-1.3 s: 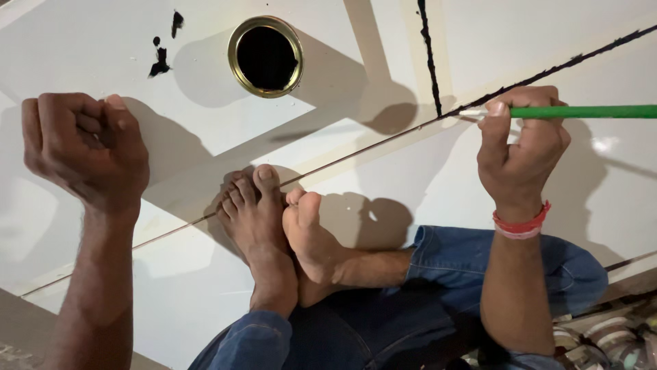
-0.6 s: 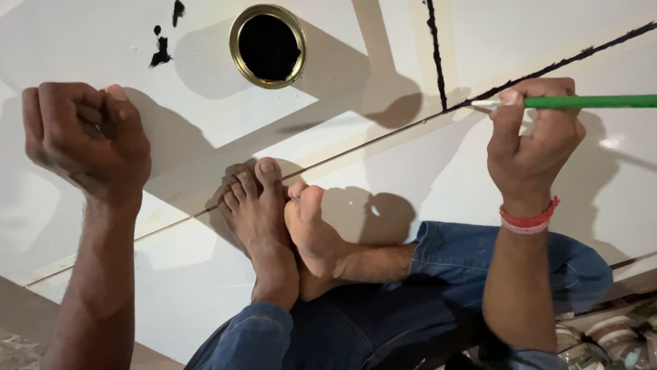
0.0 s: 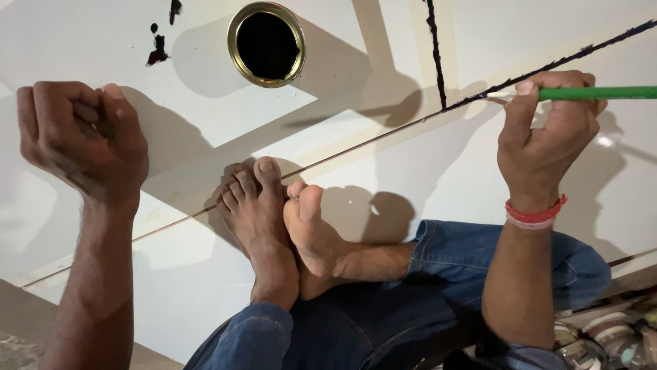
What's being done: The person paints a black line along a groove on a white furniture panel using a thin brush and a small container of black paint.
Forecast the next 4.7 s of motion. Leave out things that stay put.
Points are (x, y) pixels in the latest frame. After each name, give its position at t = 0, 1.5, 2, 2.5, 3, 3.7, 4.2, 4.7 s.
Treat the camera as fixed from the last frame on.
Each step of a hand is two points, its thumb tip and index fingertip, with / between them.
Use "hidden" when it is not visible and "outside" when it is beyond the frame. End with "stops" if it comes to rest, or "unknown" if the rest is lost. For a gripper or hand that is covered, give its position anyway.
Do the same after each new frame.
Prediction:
green-handled thin paintbrush: (590, 94) (587, 100) (581, 98) (577, 104) (585, 101) (569, 209) (487, 202) (481, 202)
left hand: (105, 101)/(98, 119) (101, 100)/(95, 117) (105, 102)/(96, 119) (105, 98)/(95, 118) (105, 102)/(95, 123) (96, 105)/(96, 114) (83, 98)/(99, 114) (75, 92)/(91, 123)
right hand: (531, 94)/(528, 98) (520, 94)/(506, 105) (506, 92)/(500, 103) (511, 96)/(504, 103) (521, 92)/(513, 101) (548, 166)/(549, 158) (477, 158)/(488, 152) (468, 158)/(478, 151)

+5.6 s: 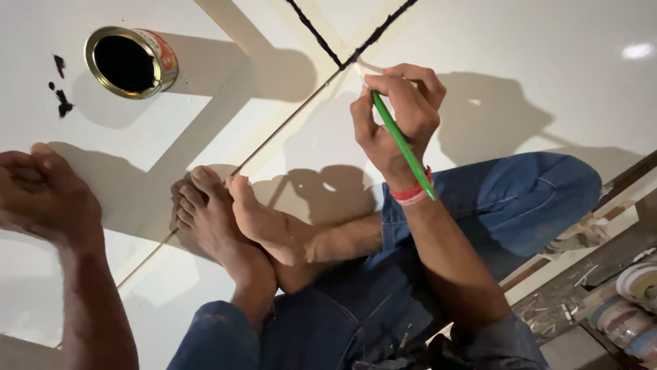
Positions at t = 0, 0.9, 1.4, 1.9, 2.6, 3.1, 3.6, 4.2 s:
green-handled thin paintbrush: (395, 132) (394, 132) (381, 132) (383, 134) (395, 145) (398, 130) (401, 138) (387, 140)
left hand: (41, 166)/(45, 172) (41, 165)/(43, 173) (42, 161)/(40, 177) (38, 161)/(41, 177) (38, 152)/(41, 177) (37, 162)/(44, 177) stops
right hand: (367, 90)/(368, 83) (372, 85)/(372, 78) (360, 87)/(361, 79) (356, 87)/(356, 81) (361, 97)/(359, 90) (363, 98)/(360, 90) (368, 100)/(364, 87) (359, 103)/(351, 97)

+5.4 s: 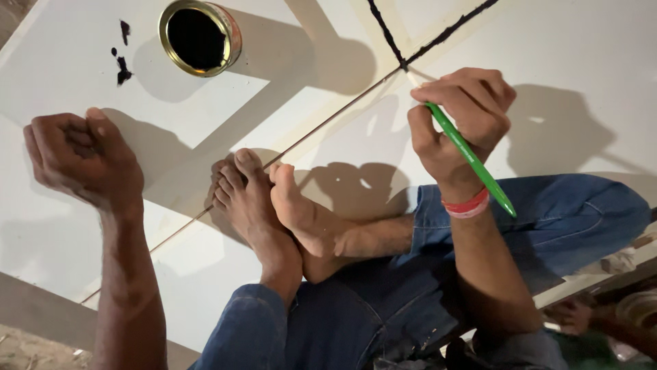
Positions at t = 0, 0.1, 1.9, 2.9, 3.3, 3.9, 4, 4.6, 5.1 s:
green-handled thin paintbrush: (459, 142) (458, 141) (510, 126) (446, 142) (518, 101) (473, 58) (461, 47) outside outside
left hand: (87, 123)/(90, 141) (85, 125)/(90, 140) (97, 99)/(98, 120) (167, 176)/(139, 160) (300, 191)/(294, 171) outside outside (115, 258)/(89, 282) (258, 331)/(271, 290)
right hand: (425, 99)/(417, 95) (425, 100)/(417, 94) (447, 90)/(447, 81) (432, 122)/(429, 110) (507, 86)/(524, 66) outside outside outside outside

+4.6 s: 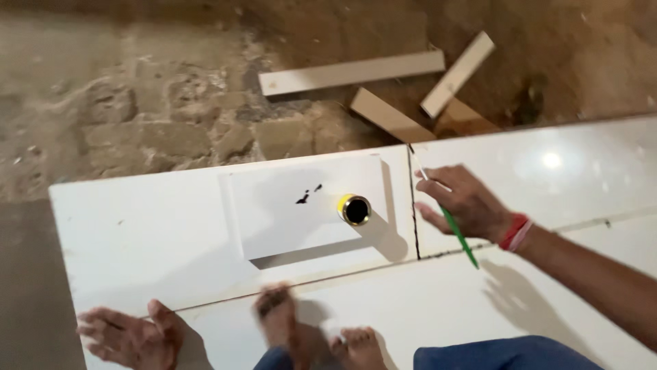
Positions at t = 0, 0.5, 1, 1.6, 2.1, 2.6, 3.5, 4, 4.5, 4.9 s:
green-handled thin paintbrush: (446, 211) (393, 187) (377, 192) (358, 198) (247, 294) outside outside outside outside outside
small tin of black paint: (354, 210) (354, 210) (354, 210) (317, 222) (232, 340) outside outside stops
small white board with paint spots: (311, 206) (311, 206) (294, 210) (273, 232) (208, 363) outside outside stops
left hand: (150, 301)/(93, 315) outside (243, 365)/(222, 355) (215, 277)/(200, 276) outside outside outside outside outside outside
right hand: (421, 208)/(420, 191) (363, 191)/(377, 173) (345, 192)/(362, 176) (332, 200)/(344, 186) (225, 304)/(222, 295) outside outside outside outside outside

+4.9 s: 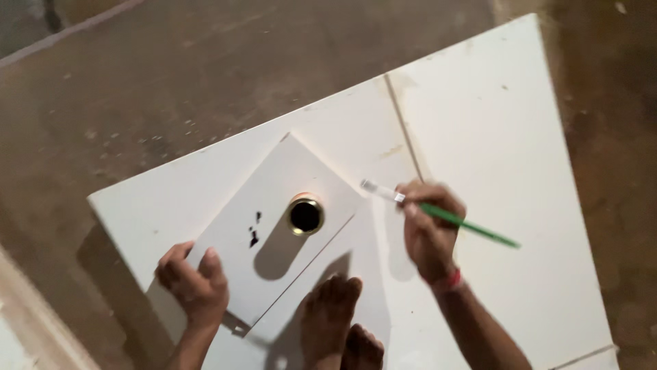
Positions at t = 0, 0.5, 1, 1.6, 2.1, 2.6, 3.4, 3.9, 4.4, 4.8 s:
green-handled thin paintbrush: (439, 213) (452, 121) (443, 119) (440, 120) (437, 125) (440, 129) (431, 126) (439, 128) (443, 129) (442, 123)
right hand: (409, 208)/(410, 202) (420, 98)/(417, 88) (412, 94)/(409, 85) (410, 97)/(407, 87) (406, 99)/(405, 89) (408, 103)/(407, 95) (402, 98)/(405, 89) (410, 103)/(409, 95) (413, 107)/(411, 101) (416, 99)/(412, 89)

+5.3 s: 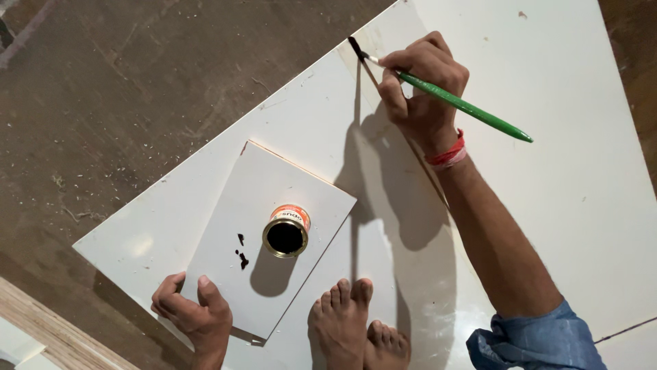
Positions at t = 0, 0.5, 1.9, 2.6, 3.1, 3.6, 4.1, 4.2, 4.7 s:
green-handled thin paintbrush: (443, 96) (441, 100) (444, 117) (431, 131) (416, 133) (421, 140) (449, 96) (452, 85) (430, 84)
right hand: (392, 75)/(387, 65) (392, 82)/(389, 74) (393, 89)/(391, 79) (391, 87)/(388, 82) (363, 95)/(381, 87) (363, 102)/(383, 92) (402, 70)/(395, 55) (397, 62)/(394, 49) (384, 71)/(379, 58)

